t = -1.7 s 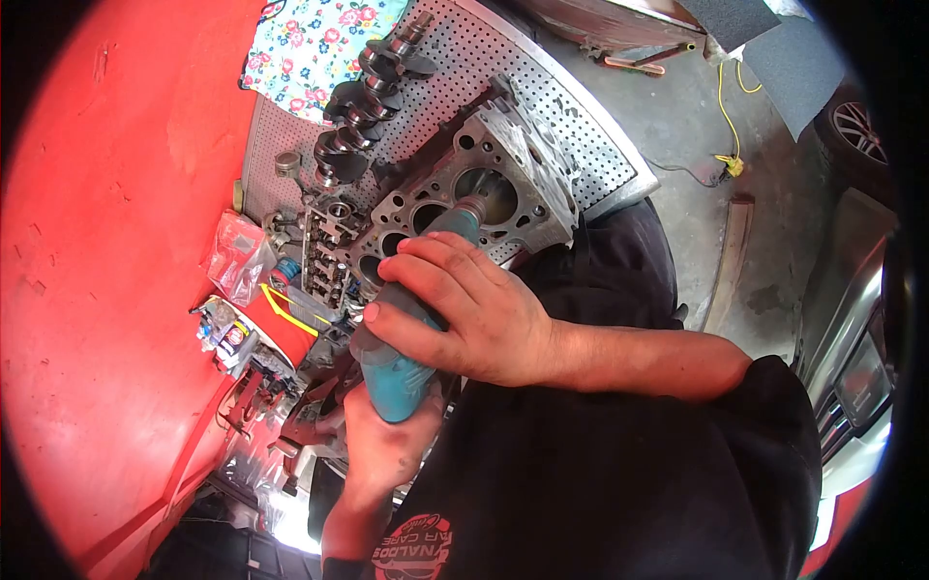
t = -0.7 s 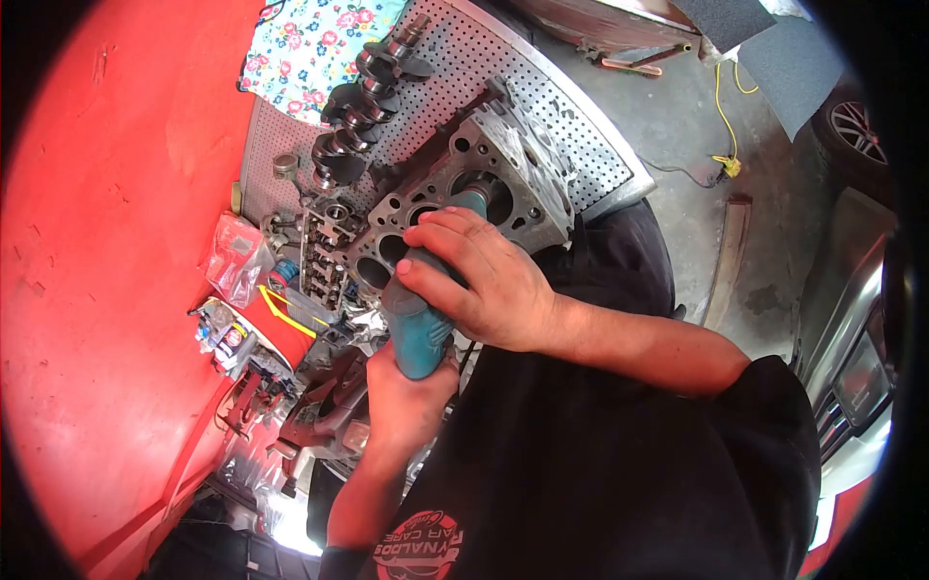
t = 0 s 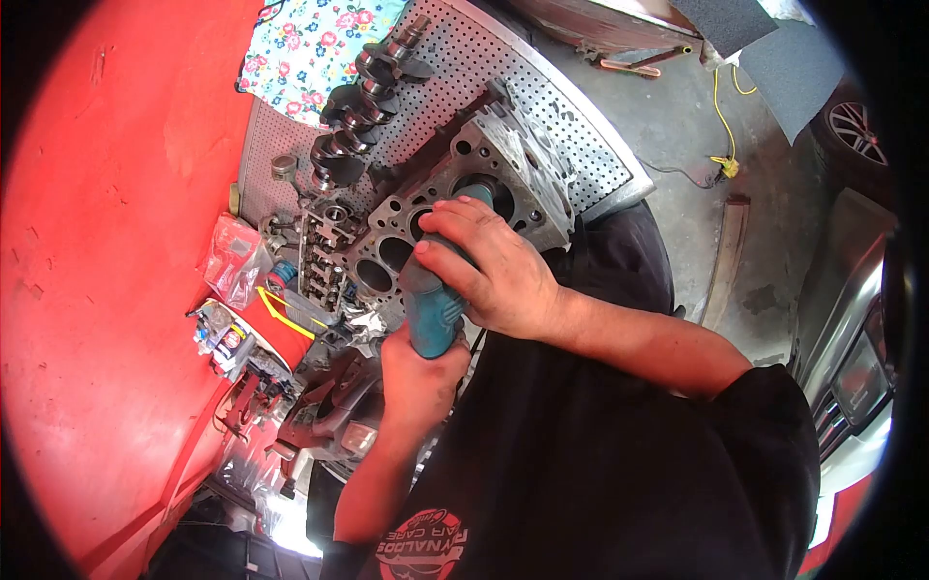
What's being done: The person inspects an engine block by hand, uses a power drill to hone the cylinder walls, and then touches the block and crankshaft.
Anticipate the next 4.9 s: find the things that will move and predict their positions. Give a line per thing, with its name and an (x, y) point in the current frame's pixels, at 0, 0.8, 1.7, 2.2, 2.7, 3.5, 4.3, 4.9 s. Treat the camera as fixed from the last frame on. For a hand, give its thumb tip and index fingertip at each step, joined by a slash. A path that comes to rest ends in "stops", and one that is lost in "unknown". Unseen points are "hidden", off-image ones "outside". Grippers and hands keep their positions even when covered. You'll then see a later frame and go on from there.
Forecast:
teal power drill with sanding attachment: (443, 264) (447, 255) (450, 245) (449, 251) (436, 272) (407, 317) (413, 307) (436, 271)
left hand: (460, 341)/(456, 334) (464, 329)/(461, 319) (469, 313)/(461, 305) (466, 326)/(463, 317) (454, 352)/(450, 343) (423, 407)/(416, 376) (431, 391)/(424, 371) (454, 353)/(451, 344)
right hand: (446, 282)/(415, 250) (456, 270)/(425, 230) (465, 255)/(437, 207) (459, 266)/(429, 225) (445, 295)/(410, 263) (403, 348)/(357, 337) (414, 338)/(367, 320) (441, 296)/(409, 254)

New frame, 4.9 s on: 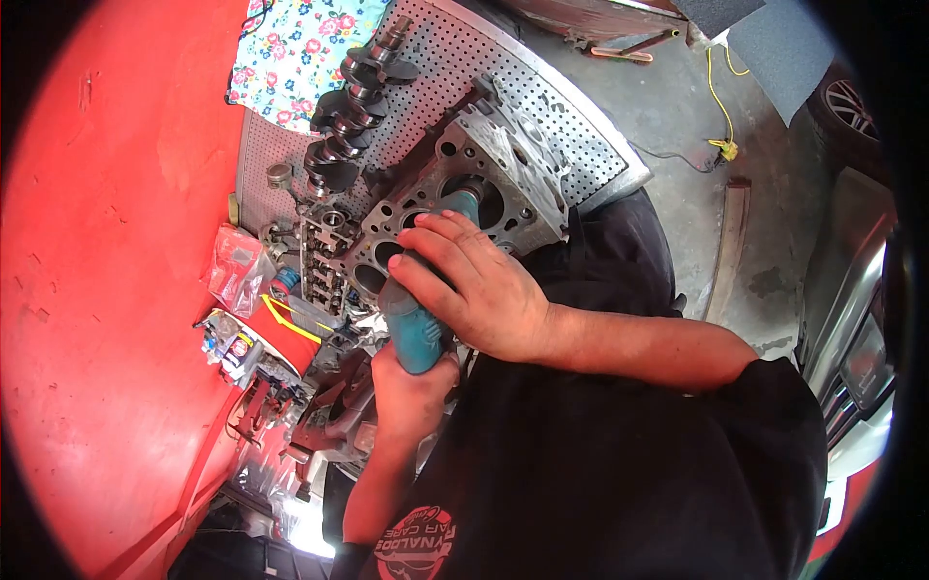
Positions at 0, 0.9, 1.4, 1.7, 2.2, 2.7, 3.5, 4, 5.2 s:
teal power drill with sanding attachment: (427, 275) (436, 256) (441, 250) (441, 248) (439, 248) (438, 258) (393, 324) (407, 303) (440, 246)
left hand: (450, 355)/(447, 346) (458, 327)/(458, 325) (463, 318)/(463, 312) (463, 317)/(462, 308) (462, 317)/(463, 307) (458, 329)/(459, 326) (420, 417)/(395, 362) (433, 386)/(428, 361) (464, 317)/(466, 311)
right hand: (433, 300)/(396, 262) (444, 275)/(414, 232) (453, 260)/(428, 217) (454, 258)/(428, 214) (454, 258)/(431, 214) (441, 277)/(415, 236) (390, 359)/(353, 346) (409, 333)/(371, 306) (454, 257)/(427, 210)

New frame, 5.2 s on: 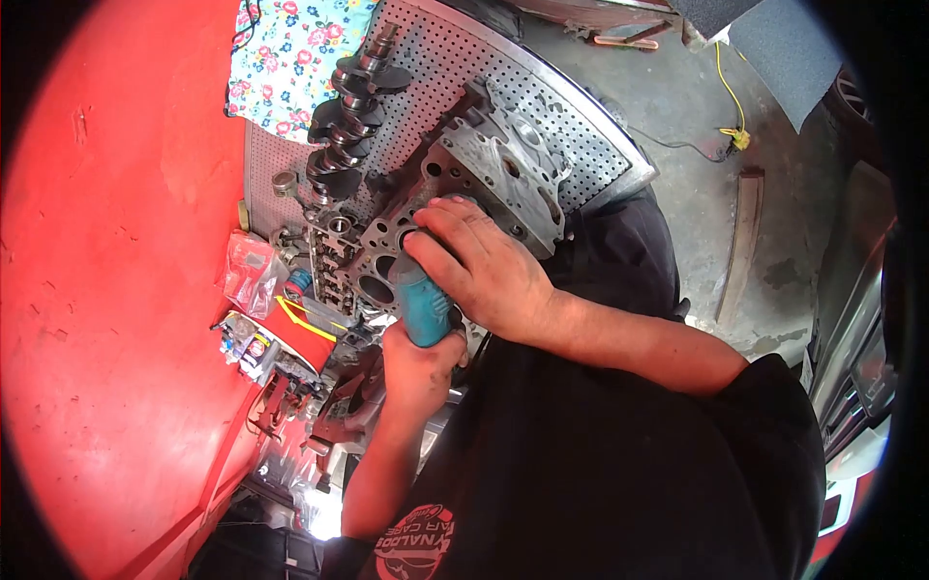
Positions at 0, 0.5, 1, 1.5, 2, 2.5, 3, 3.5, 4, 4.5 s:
teal power drill with sanding attachment: (428, 270) (429, 269) (400, 327) (388, 358) (398, 345) (413, 326) (427, 292) (431, 274) (430, 272) (417, 295)
left hand: (456, 335)/(458, 329) (456, 333)/(457, 330) (429, 407)/(423, 381) (422, 446)/(399, 394) (431, 427)/(409, 379) (447, 394)/(429, 363) (456, 360)/(453, 352) (460, 336)/(459, 332) (457, 336)/(458, 332) (446, 365)/(444, 362)
right hand: (442, 281)/(409, 241) (440, 282)/(407, 240) (400, 360)/(358, 347) (379, 395)/(342, 395) (395, 387)/(352, 371) (417, 352)/(376, 341) (435, 312)/(397, 281) (442, 283)/(411, 246) (440, 282)/(410, 245) (429, 312)/(389, 284)

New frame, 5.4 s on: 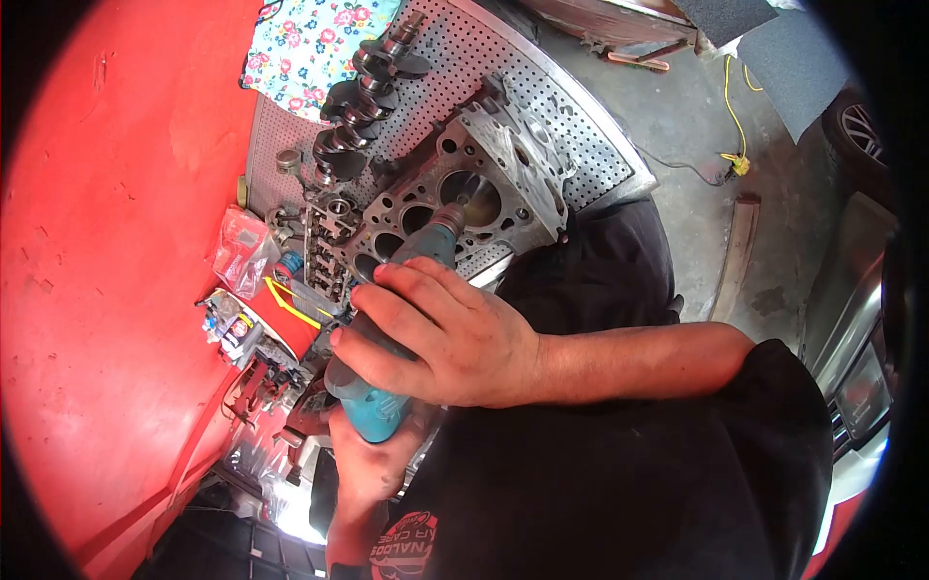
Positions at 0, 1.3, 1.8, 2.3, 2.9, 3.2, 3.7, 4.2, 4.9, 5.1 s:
teal power drill with sanding attachment: (389, 322) (409, 292) (418, 282) (424, 273) (430, 258) (434, 251) (435, 243) (431, 245) (389, 358) (398, 397)
left hand: (424, 414)/(398, 361) (435, 372)/(429, 356) (441, 362)/(439, 353) (447, 351)/(444, 345) (452, 332)/(450, 327) (454, 321)/(453, 317) (459, 309)/(457, 306) (455, 312)/(454, 308) (425, 425)/(426, 406) (440, 451)/(435, 425)
right hand: (385, 354)/(344, 340) (410, 318)/(373, 291) (420, 305)/(386, 272) (430, 292)/(394, 259) (437, 272)/(406, 236) (441, 264)/(412, 222) (451, 252)/(423, 206) (447, 249)/(422, 206) (396, 388)/(356, 372) (402, 441)/(369, 448)

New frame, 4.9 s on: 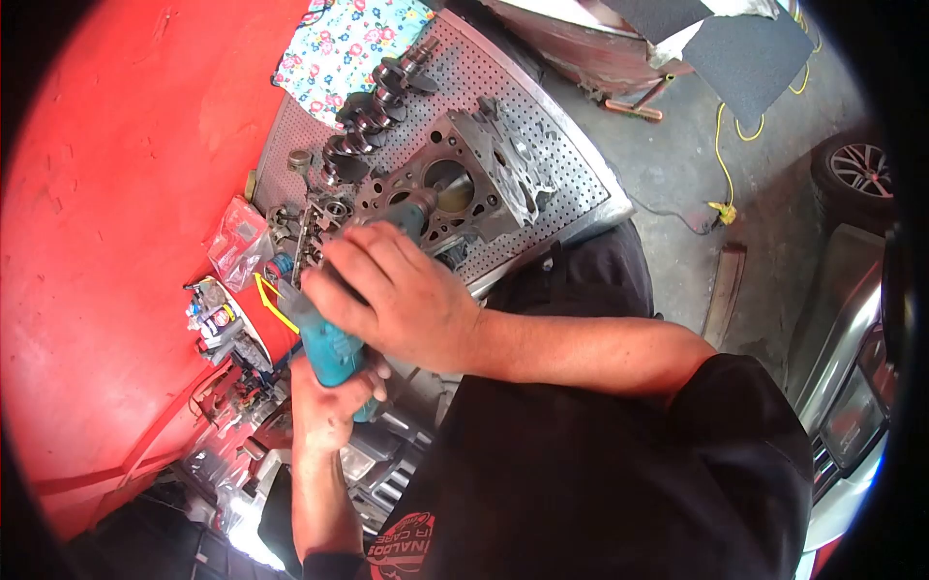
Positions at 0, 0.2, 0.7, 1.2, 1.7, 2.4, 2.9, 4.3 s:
teal power drill with sanding attachment: (348, 287) (351, 342) (355, 404) (339, 488) (499, 419) (646, 450) (709, 368) (691, 347)
four-cylinder engine block: (438, 199) (438, 199) (438, 199) (438, 199) (438, 199) (442, 208) (441, 201) (414, 213)
left hand: (372, 375)/(376, 357) (386, 420)/(385, 391) (413, 439)/(390, 406) (402, 476)/(370, 453) (522, 434)/(502, 408) (482, 236)/(460, 196) (459, 259)/(456, 203) (424, 281)/(425, 230)
right hand: (349, 313)/(315, 276) (346, 387)/(311, 379) (365, 437)/(344, 450) (383, 515)/(348, 501) (473, 475)/(481, 414) (619, 478)/(647, 406) (694, 396)/(703, 326) (671, 376)/(679, 302)

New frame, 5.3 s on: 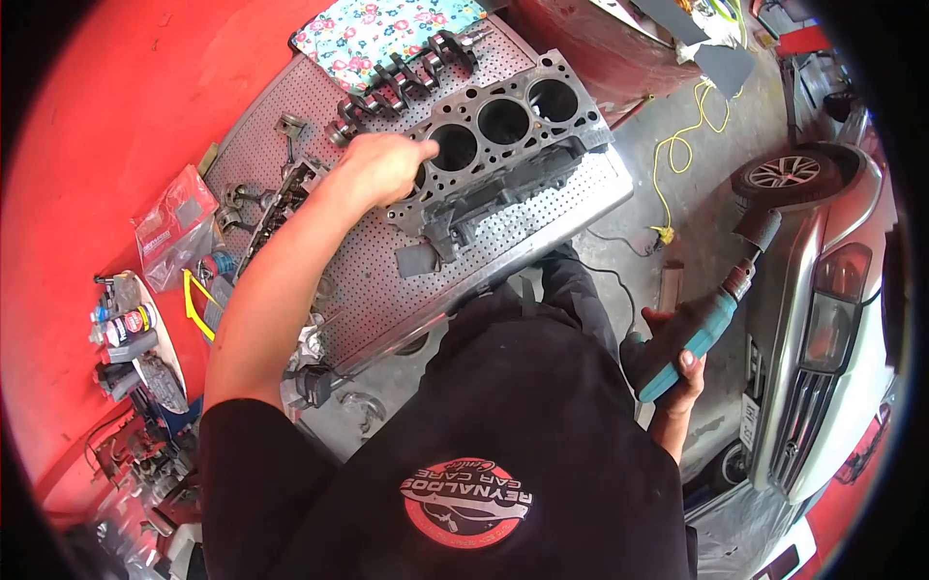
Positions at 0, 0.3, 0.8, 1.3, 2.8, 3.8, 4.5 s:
teal power drill with sanding attachment: (692, 336) (677, 357) (685, 346) (684, 346) (669, 368) (579, 358) (456, 447)
left hand: (397, 171)/(427, 152) (415, 163)/(433, 159) (402, 137)/(432, 139) (398, 140)/(424, 139) (443, 115)/(471, 71) (600, 395)/(569, 357) (494, 492)/(480, 464)
right hand: (687, 355)/(674, 305) (672, 375)/(660, 324) (683, 360)/(667, 319) (687, 360)/(667, 320) (665, 385)/(651, 342) (557, 409)/(547, 332) (451, 127)/(439, 97)

